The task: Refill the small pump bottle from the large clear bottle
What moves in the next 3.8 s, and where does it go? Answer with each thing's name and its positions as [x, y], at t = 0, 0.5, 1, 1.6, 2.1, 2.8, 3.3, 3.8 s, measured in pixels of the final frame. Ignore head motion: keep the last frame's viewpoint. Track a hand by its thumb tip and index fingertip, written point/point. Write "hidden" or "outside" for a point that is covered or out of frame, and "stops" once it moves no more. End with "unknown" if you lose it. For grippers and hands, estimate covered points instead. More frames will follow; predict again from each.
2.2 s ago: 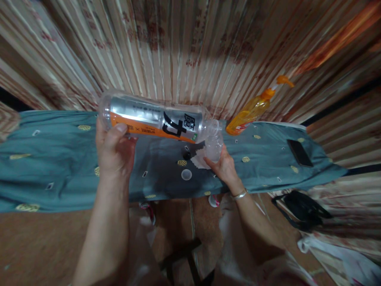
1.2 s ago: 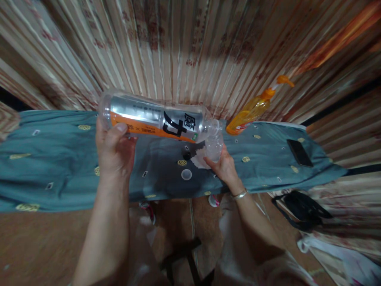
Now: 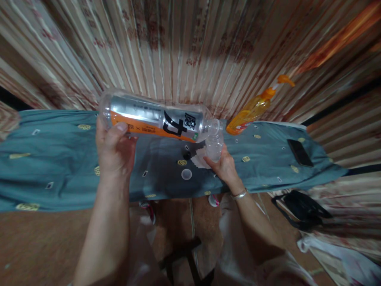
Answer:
left hand: [131, 125]/[119, 114] [131, 125]/[120, 114] [132, 124]/[120, 113] [131, 125]/[117, 110] [129, 124]/[115, 112] [128, 120]/[116, 104] stops

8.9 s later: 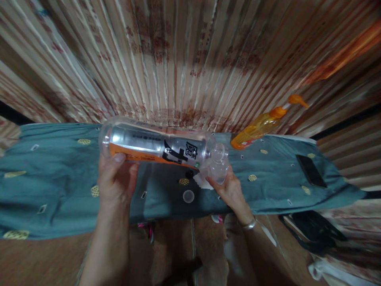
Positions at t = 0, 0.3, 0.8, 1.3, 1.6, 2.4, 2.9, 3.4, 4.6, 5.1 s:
left hand: [127, 152]/[112, 128] [127, 152]/[113, 127] [126, 152]/[114, 127] [127, 152]/[112, 126] [126, 153]/[115, 129] [133, 157]/[109, 126] [133, 158]/[117, 133] [133, 157]/[118, 135] [134, 155]/[127, 148] [134, 154]/[125, 138]

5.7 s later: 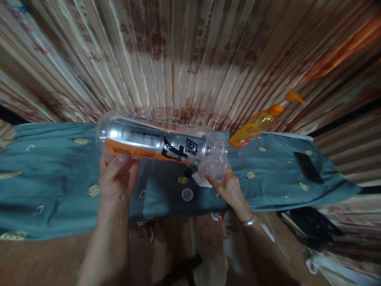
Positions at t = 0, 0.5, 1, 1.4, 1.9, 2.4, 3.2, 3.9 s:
left hand: [132, 153]/[121, 135] [132, 153]/[117, 131] [131, 154]/[112, 129] [132, 154]/[119, 138] [132, 154]/[122, 145] [133, 155]/[122, 142] [132, 154]/[117, 136] [132, 153]/[112, 130]

